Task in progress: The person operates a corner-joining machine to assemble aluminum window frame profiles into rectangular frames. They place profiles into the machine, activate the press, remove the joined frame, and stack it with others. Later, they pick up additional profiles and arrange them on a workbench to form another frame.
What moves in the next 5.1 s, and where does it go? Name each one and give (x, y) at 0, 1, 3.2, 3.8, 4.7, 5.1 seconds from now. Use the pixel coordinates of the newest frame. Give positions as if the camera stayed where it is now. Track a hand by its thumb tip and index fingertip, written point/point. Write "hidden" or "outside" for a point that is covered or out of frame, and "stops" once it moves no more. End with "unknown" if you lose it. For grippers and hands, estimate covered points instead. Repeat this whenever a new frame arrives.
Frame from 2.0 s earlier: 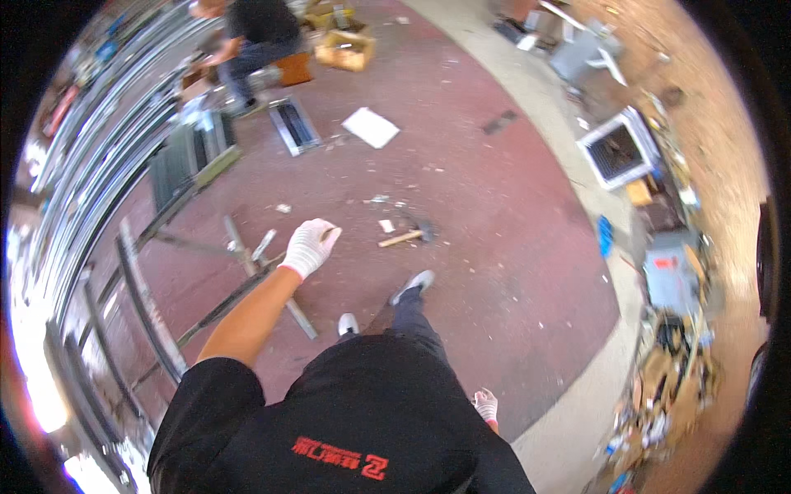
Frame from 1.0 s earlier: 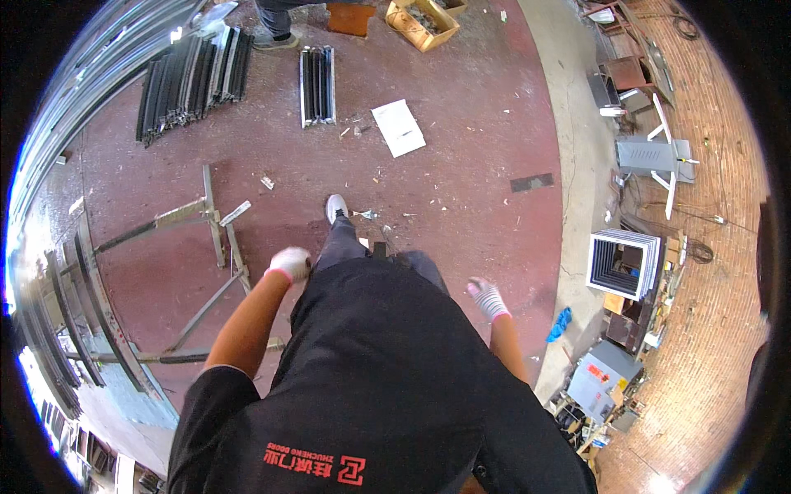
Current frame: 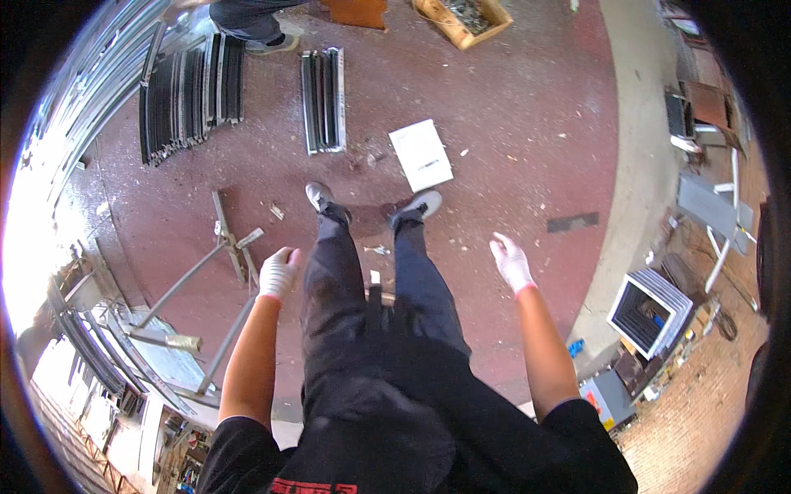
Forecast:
short aluminum frame profile marked 558: (332, 100) (332, 115) (228, 247) (203, 400) (194, 375) (187, 387)
short aluminum frame profile: (314, 101) (309, 110) (211, 227) (193, 383) (185, 364) (179, 374)
left hand: (298, 251)/(295, 252) (326, 99)/(309, 92) (238, 242)/(226, 226) (213, 382)/(201, 375) (204, 365)/(193, 360) (202, 375)/(190, 374)
right hand: (490, 246)/(495, 237) (454, 247)/(461, 243) (480, 191)/(487, 177) (496, 206)/(504, 196) (368, 270)/(372, 245) (377, 300)/(387, 276)

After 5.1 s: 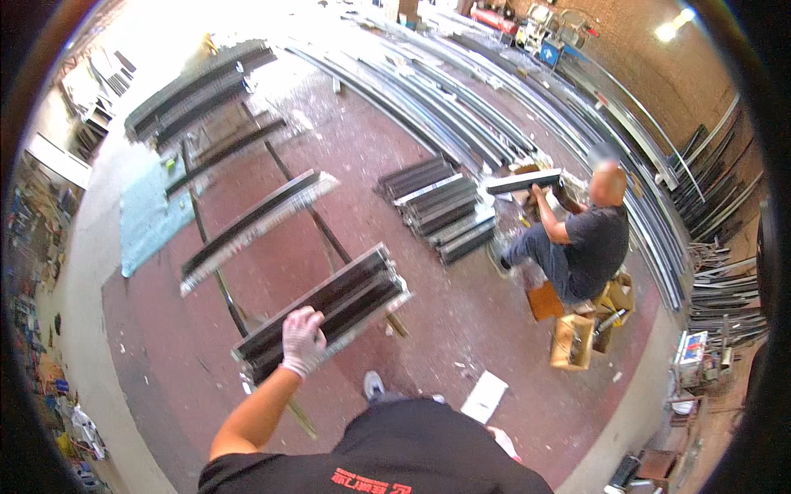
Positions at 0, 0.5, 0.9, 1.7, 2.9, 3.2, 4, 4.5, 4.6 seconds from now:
short aluminum frame profile marked 558: (331, 325) (331, 327) (353, 346) (424, 461) (187, 445) (152, 413) (120, 296) (131, 267) (136, 263)
left hand: (318, 332)/(321, 318) (329, 358)/(323, 331) (337, 382)/(333, 354) (411, 482)/(418, 461) (190, 473)/(167, 456) (158, 447)/(140, 430) (110, 331)/(102, 310) (116, 274)/(116, 254) (121, 266)/(122, 246)
right hand: (483, 434)/(488, 428) (478, 430)/(482, 427) (471, 427)/(475, 422) (471, 456)/(440, 433) (197, 427)/(192, 422) (155, 399)/(154, 398) (112, 305)/(113, 308) (130, 266)/(133, 267) (135, 263)/(139, 263)

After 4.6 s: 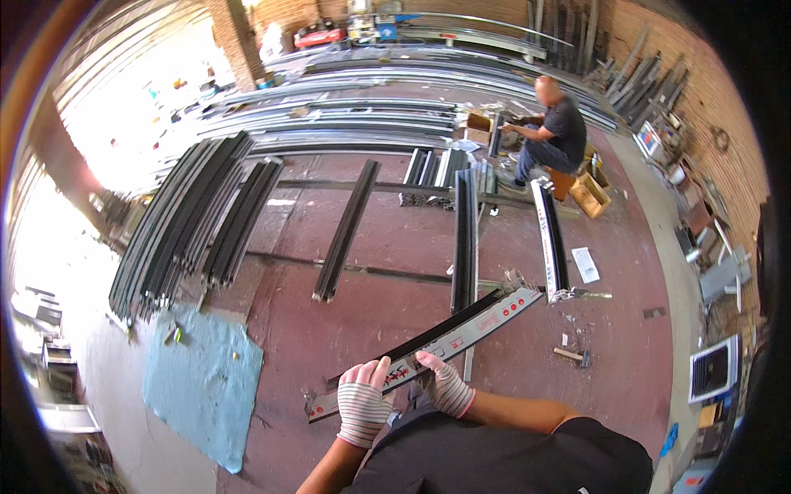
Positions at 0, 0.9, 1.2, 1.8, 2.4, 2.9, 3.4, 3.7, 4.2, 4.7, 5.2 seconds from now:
short aluminum frame profile marked 558: (426, 348) (425, 275) (416, 285) (439, 360) (453, 386) (443, 374) (411, 354) (395, 343) (375, 337) (368, 339) (368, 339)
long aluminum frame profile with scribbled 692: (347, 228) (347, 228) (347, 228) (359, 234) (360, 224) (336, 221) (336, 227) (332, 227) (324, 229) stops
left hand: (388, 390)/(384, 359) (358, 309)/(356, 276) (351, 306)/(354, 267) (337, 292)/(335, 292) (344, 290)/(336, 283) (327, 284)/(318, 278) (316, 291)/(314, 295) (307, 296)/(307, 293) (299, 302)/(298, 277) (287, 332)/(296, 281) (289, 326)/(295, 280)
right hand: (419, 354)/(414, 354) (404, 277)/(393, 270) (412, 294)/(407, 288) (452, 366)/(455, 361) (468, 392)/(465, 384) (459, 376)/(457, 372) (430, 349)/(425, 345) (408, 337)/(404, 338) (385, 331)/(385, 332) (377, 335)/(377, 335) (379, 336)/(377, 337)

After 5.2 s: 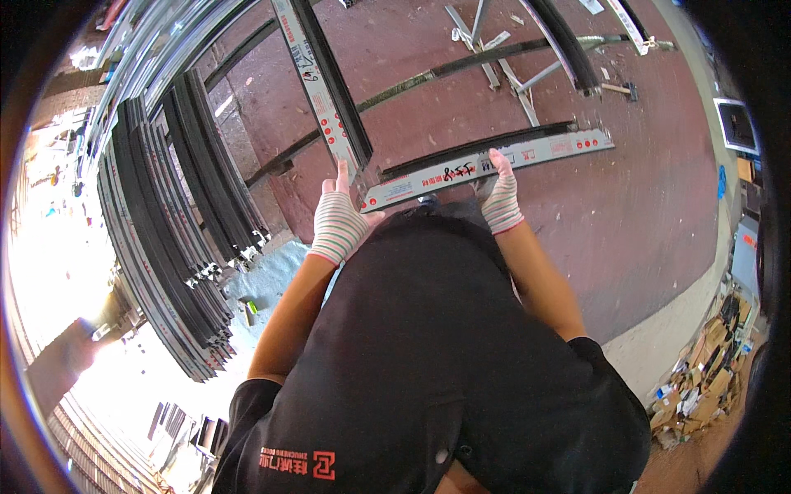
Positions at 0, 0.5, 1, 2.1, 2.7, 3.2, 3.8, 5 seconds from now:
left hand: (379, 219)/(337, 161) (376, 216)/(335, 159) (368, 223)/(330, 159) (369, 219)/(326, 155) (366, 221)/(327, 161) (361, 218)/(331, 165) (365, 217)/(335, 166) (332, 145)/(312, 132)
right hand: (496, 153)/(490, 154) (493, 154)/(490, 155) (489, 157)/(486, 159) (485, 161)/(482, 162) (487, 154)/(482, 155) (487, 151)/(482, 152) (486, 148)/(479, 152) (551, 135)/(536, 128)

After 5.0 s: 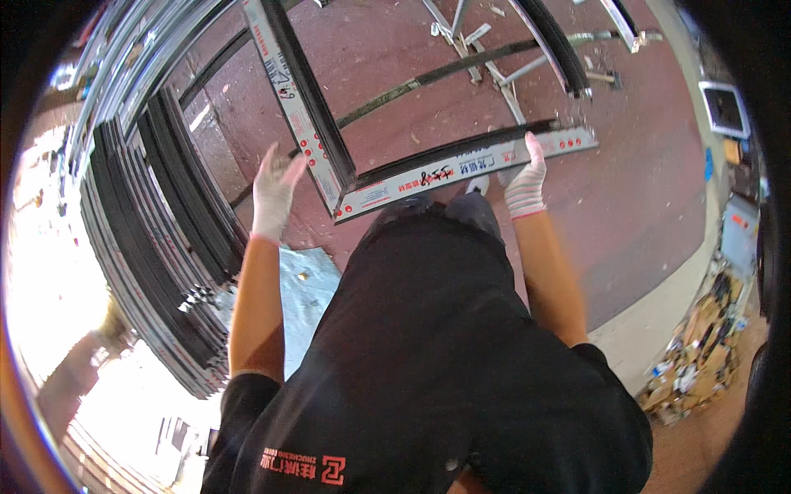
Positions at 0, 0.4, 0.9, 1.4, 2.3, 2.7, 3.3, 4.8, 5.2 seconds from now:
short aluminum frame profile marked 558: (467, 162) (472, 179) (470, 167) (457, 150) (467, 150) (464, 151) stops
long aluminum frame profile with scribbled 692: (294, 93) (300, 96) (297, 96) (275, 90) (284, 85) (280, 87) (273, 94) (275, 105) (275, 107)
long aluminum frame profile marked 692: (555, 43) (555, 43) (555, 43) (555, 43) (555, 43) outside outside outside outside
left hand: (309, 160)/(289, 146) (336, 148)/(316, 148) (339, 151)/(322, 149) (319, 141)/(295, 144) (452, 176)/(448, 132) (460, 171)/(453, 130) (467, 166)/(458, 129) (468, 159)/(456, 126) (467, 158)/(457, 127)
right hand: (531, 135)/(515, 127) (540, 144)/(527, 143) (540, 136)/(527, 133) (518, 127)/(511, 122) (591, 107)/(590, 104) (537, 48)/(547, 34) (514, 35)/(529, 7) stops

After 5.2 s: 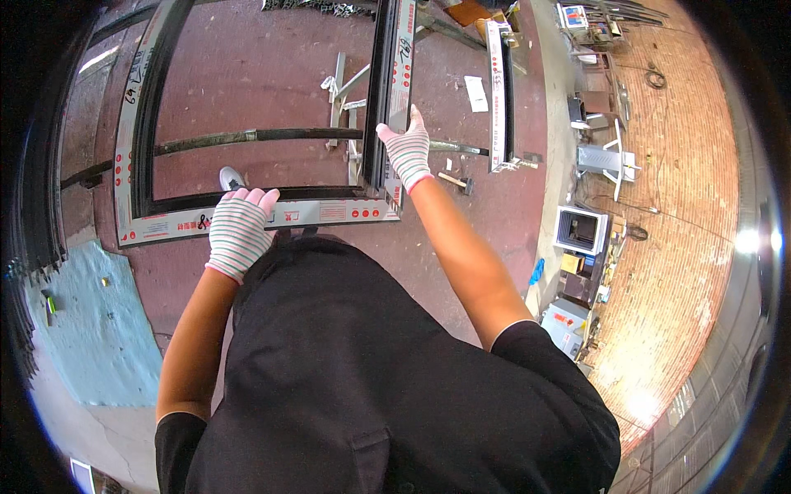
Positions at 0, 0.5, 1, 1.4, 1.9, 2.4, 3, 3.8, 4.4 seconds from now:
long aluminum frame profile with scribbled 692: (138, 99) (137, 99) (138, 95) (138, 95) (139, 101) (138, 96) (155, 62) (177, 38) (184, 30)
long aluminum frame profile marked 692: (393, 77) (395, 78) (397, 81) (397, 81) (395, 84) (395, 81) (372, 89) (387, 82) (390, 82)
left hand: (271, 226)/(274, 193) (268, 227)/(273, 192) (269, 219)/(269, 191) (268, 224)/(270, 190) (268, 223)/(272, 186) (265, 222)/(269, 184) (309, 155)/(324, 121) (403, 157)/(383, 137) (407, 157)/(380, 141)
right hand: (378, 128)/(411, 107) (379, 131)/(405, 105) (379, 134)/(406, 110) (377, 141)/(403, 115) (380, 141)/(402, 116) (377, 140)/(399, 118) (407, 201)/(390, 196) (370, 213)/(358, 183) (367, 208)/(348, 171)

